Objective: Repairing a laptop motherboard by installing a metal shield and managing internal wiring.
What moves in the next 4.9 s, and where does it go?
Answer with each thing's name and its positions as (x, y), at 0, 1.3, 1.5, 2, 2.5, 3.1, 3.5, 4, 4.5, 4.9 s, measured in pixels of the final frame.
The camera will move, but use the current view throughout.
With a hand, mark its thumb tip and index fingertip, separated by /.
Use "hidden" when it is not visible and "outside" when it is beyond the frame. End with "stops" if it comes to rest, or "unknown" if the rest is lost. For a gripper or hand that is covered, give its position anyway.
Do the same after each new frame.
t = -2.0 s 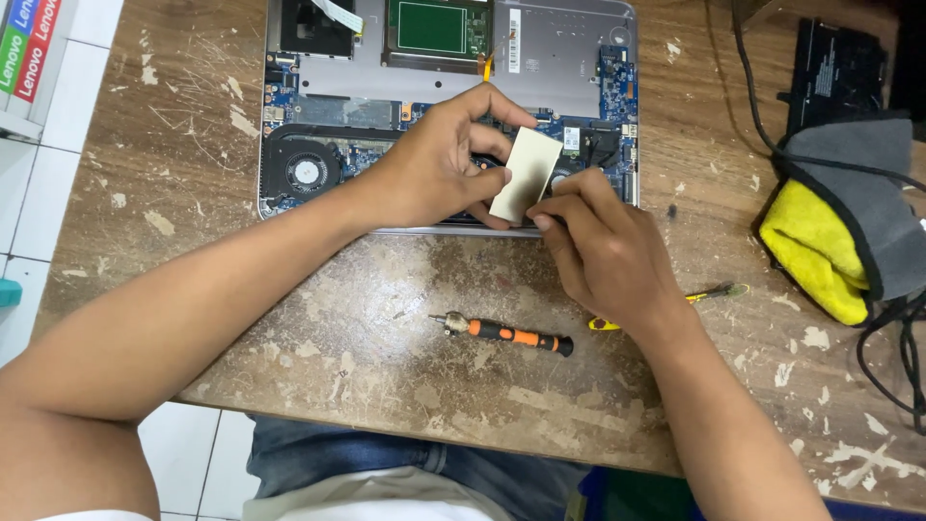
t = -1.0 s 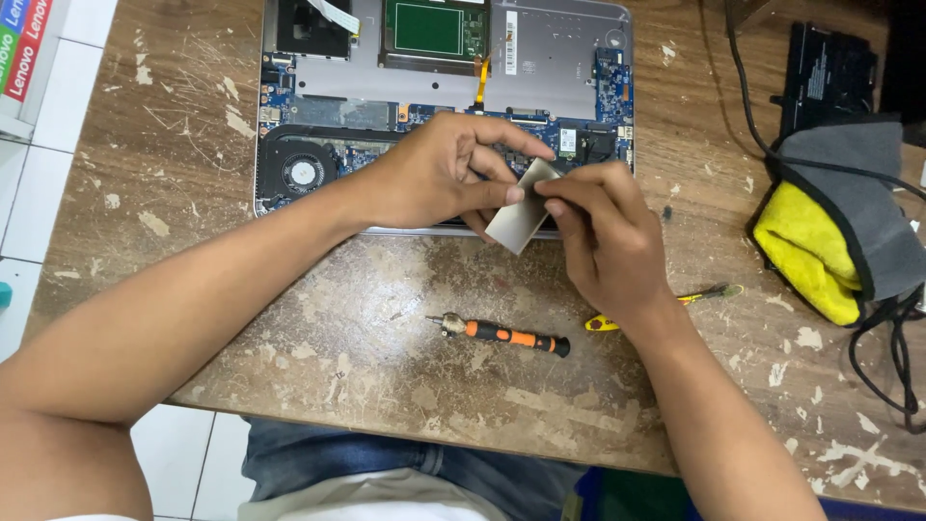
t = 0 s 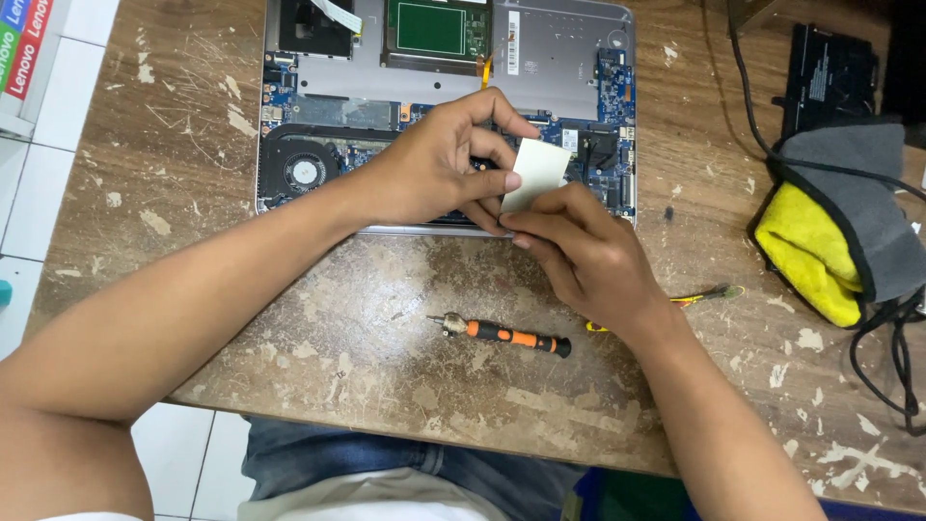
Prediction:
rectangular metal shield plate: (535, 178) (526, 194) (527, 180) (525, 195) (525, 190) (535, 190) (525, 221) (531, 191) (533, 188) (522, 206)
left hand: (519, 180)/(530, 142) (523, 206)/(532, 151) (524, 194)/(524, 135) (526, 197)/(531, 152) (527, 189)/(531, 143) (525, 180)/(542, 148) (518, 226)/(557, 170) (518, 206)/(541, 145) (522, 207)/(539, 149) (521, 204)/(546, 161)
right hand: (523, 238)/(509, 219) (569, 194)/(564, 185) (546, 216)/(543, 210) (555, 201)/(545, 185) (557, 201)/(550, 194) (529, 228)/(519, 215) (567, 188)/(560, 174) (575, 187)/(571, 181) (543, 209)/(538, 196) (568, 189)/(569, 190)

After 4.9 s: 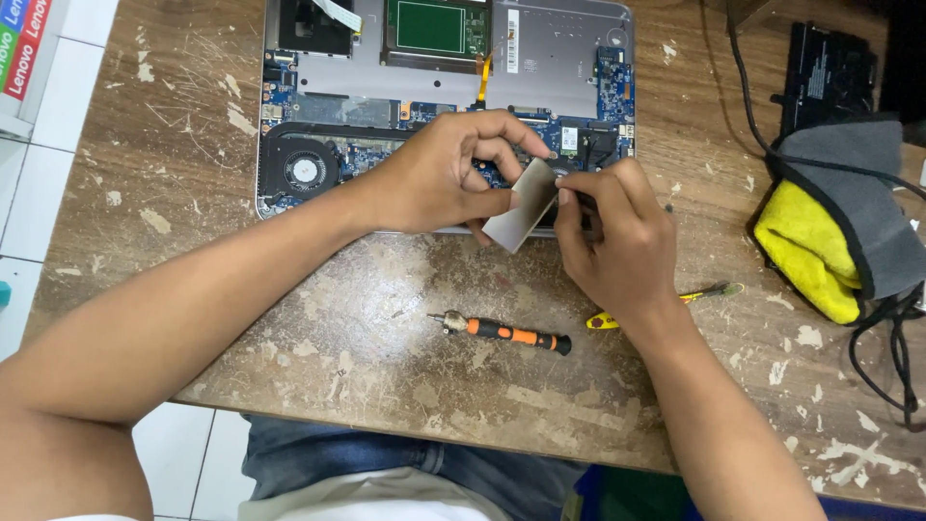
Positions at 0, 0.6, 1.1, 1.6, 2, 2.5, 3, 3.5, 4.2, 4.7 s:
rectangular metal shield plate: (522, 205) (529, 180) (540, 189) (529, 214) (526, 199) (533, 184) (521, 215) (519, 226) (526, 200) (539, 186)
small black tool: hidden hidden hidden hidden hidden (560, 231) (585, 205) (588, 202) (589, 209) (543, 235)
left hand: (520, 204)/(546, 160) (524, 184)/(539, 134) (518, 195)/(553, 147) (521, 221)/(560, 166) (522, 202)/(549, 150) (526, 198)/(544, 135) (518, 217)/(557, 170) (517, 223)/(558, 184) (523, 202)/(542, 153) (521, 199)/(542, 147)
right hand: (567, 188)/(569, 189) (539, 231)/(536, 232) (531, 223)/(525, 213) (571, 188)/(566, 175) (568, 200)/(560, 197) (543, 226)/(536, 228) (567, 194)/(564, 187) (562, 189)/(566, 185) (567, 196)/(568, 196) (521, 236)/(521, 227)

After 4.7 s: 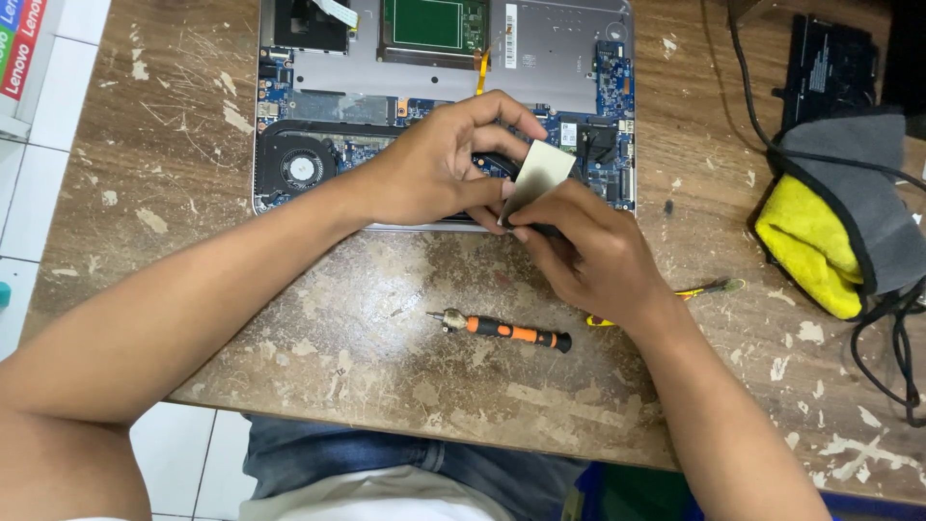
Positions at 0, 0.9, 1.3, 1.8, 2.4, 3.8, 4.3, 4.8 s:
rectangular metal shield plate: (537, 181) (520, 212) (523, 202) (516, 218) (509, 238) (515, 203) (521, 178) (531, 176)
small black tool: (541, 230) (583, 193) (589, 202) (583, 212) (572, 202) (574, 209) (547, 233) hidden
left hand: (518, 194)/(539, 141) (520, 222)/(553, 166) (522, 213)/(545, 157) (523, 214)/(556, 176) (521, 223)/(559, 197) (522, 190)/(552, 146) (518, 187)/(543, 118) (504, 186)/(556, 130)
right hand: (519, 231)/(519, 222) (564, 180)/(565, 175) (568, 188)/(575, 190) (565, 203)/(571, 205) (542, 194)/(548, 182) (558, 203)/(552, 203) (526, 234)/(521, 228) (516, 227)/(505, 220)

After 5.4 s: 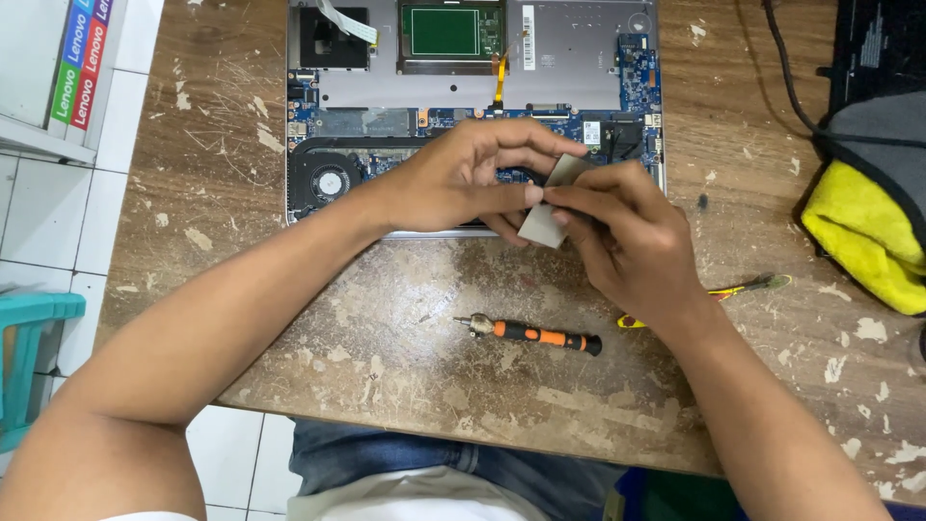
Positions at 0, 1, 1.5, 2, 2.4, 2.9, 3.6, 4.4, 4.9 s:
rectangular metal shield plate: (556, 200) (553, 198) (548, 164) (541, 174) (549, 184) (542, 178) (540, 188) (537, 170) (541, 183)
small black tool: hidden (620, 185) (592, 212) (578, 223) (590, 220) (597, 215) (585, 234) (597, 207) (603, 207)
left hand: (537, 190)/(584, 143) (531, 211)/(577, 150) (542, 182)/(552, 116) (533, 190)/(547, 132) (533, 209)/(552, 146) (539, 227)/(578, 132) (540, 244)/(577, 178) (543, 213)/(551, 146) (543, 226)/(569, 166)
right hand: (563, 204)/(547, 192) (608, 169)/(595, 166) (564, 207)/(564, 201) (552, 221)/(549, 208) (560, 219)/(555, 206) (564, 209)/(559, 199) (542, 227)/(541, 219) (567, 204)/(568, 196) (576, 192)/(573, 185)

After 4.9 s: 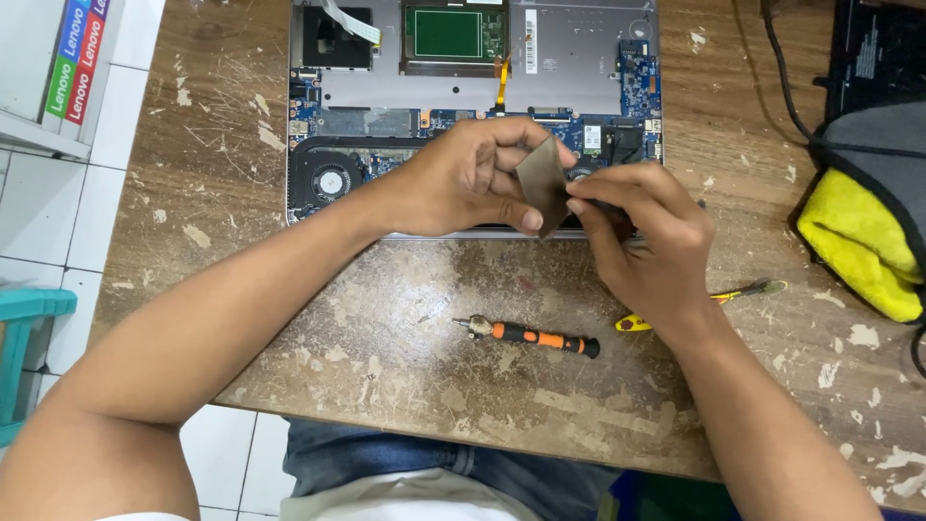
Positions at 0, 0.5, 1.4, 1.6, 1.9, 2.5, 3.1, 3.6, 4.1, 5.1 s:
rectangular metal shield plate: (544, 185) (551, 221) (553, 223) (552, 221) (554, 211) (544, 172) (540, 163) (554, 214) (552, 231) (552, 204)
small black tool: (605, 210) (612, 197) (612, 198) (612, 199) (612, 199) (612, 197) (602, 212) (596, 226) (591, 199) (618, 195)
left hand: (545, 228)/(572, 169) (538, 258)/(587, 216) (545, 250)/(588, 225) (547, 246)/(582, 227) (544, 248)/(577, 215) (552, 209)/(572, 146) (545, 206)/(546, 146) (558, 236)/(572, 191) (554, 256)/(575, 219) (546, 237)/(581, 198)
right hand: (578, 195)/(575, 188) (592, 185)/(596, 186) (584, 198)/(594, 197) (587, 188)/(594, 183) (588, 187)/(593, 179) (589, 179)/(577, 178) (565, 211)/(564, 205) (563, 225)/(560, 212) (590, 205)/(598, 200) (582, 180)/(586, 174)

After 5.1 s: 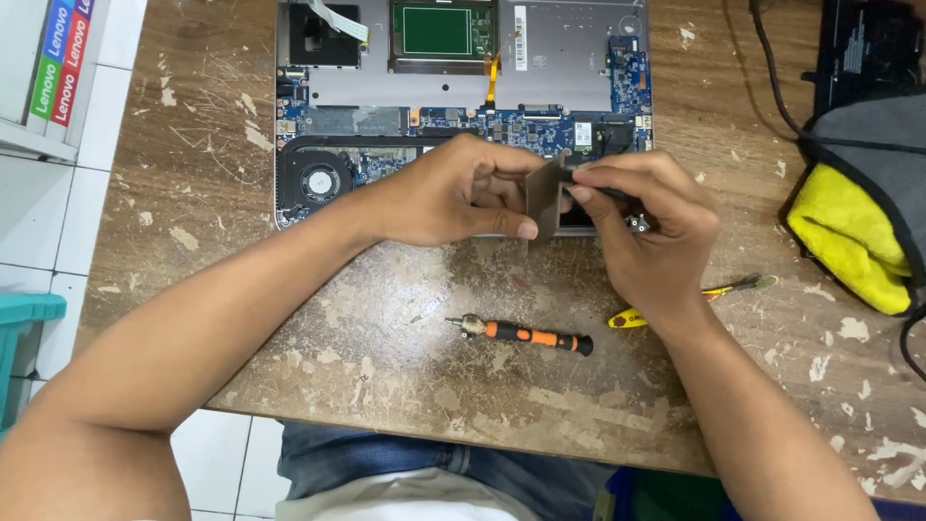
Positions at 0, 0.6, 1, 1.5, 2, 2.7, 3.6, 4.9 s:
rectangular metal shield plate: (543, 203) (536, 172) (531, 168) (526, 160) (529, 170) (532, 164) (539, 211) (539, 217)
small black tool: (608, 192) (610, 186) (610, 185) (599, 196) (604, 187) (597, 198) (608, 192) (575, 180)
left hand: (537, 236)/(571, 196) (541, 205)/(569, 140) (536, 202)/(556, 132) (534, 206)/(534, 140) (534, 212)/(540, 151) (533, 200)/(552, 149) (533, 234)/(575, 211) (535, 227)/(541, 249)
right hand: (571, 178)/(575, 172) (584, 169)/(576, 169) (587, 170)/(579, 168) (562, 193)/(565, 186) (574, 180)/(575, 170) (567, 188)/(567, 178) (584, 183)/(593, 175) (579, 191)/(586, 188)

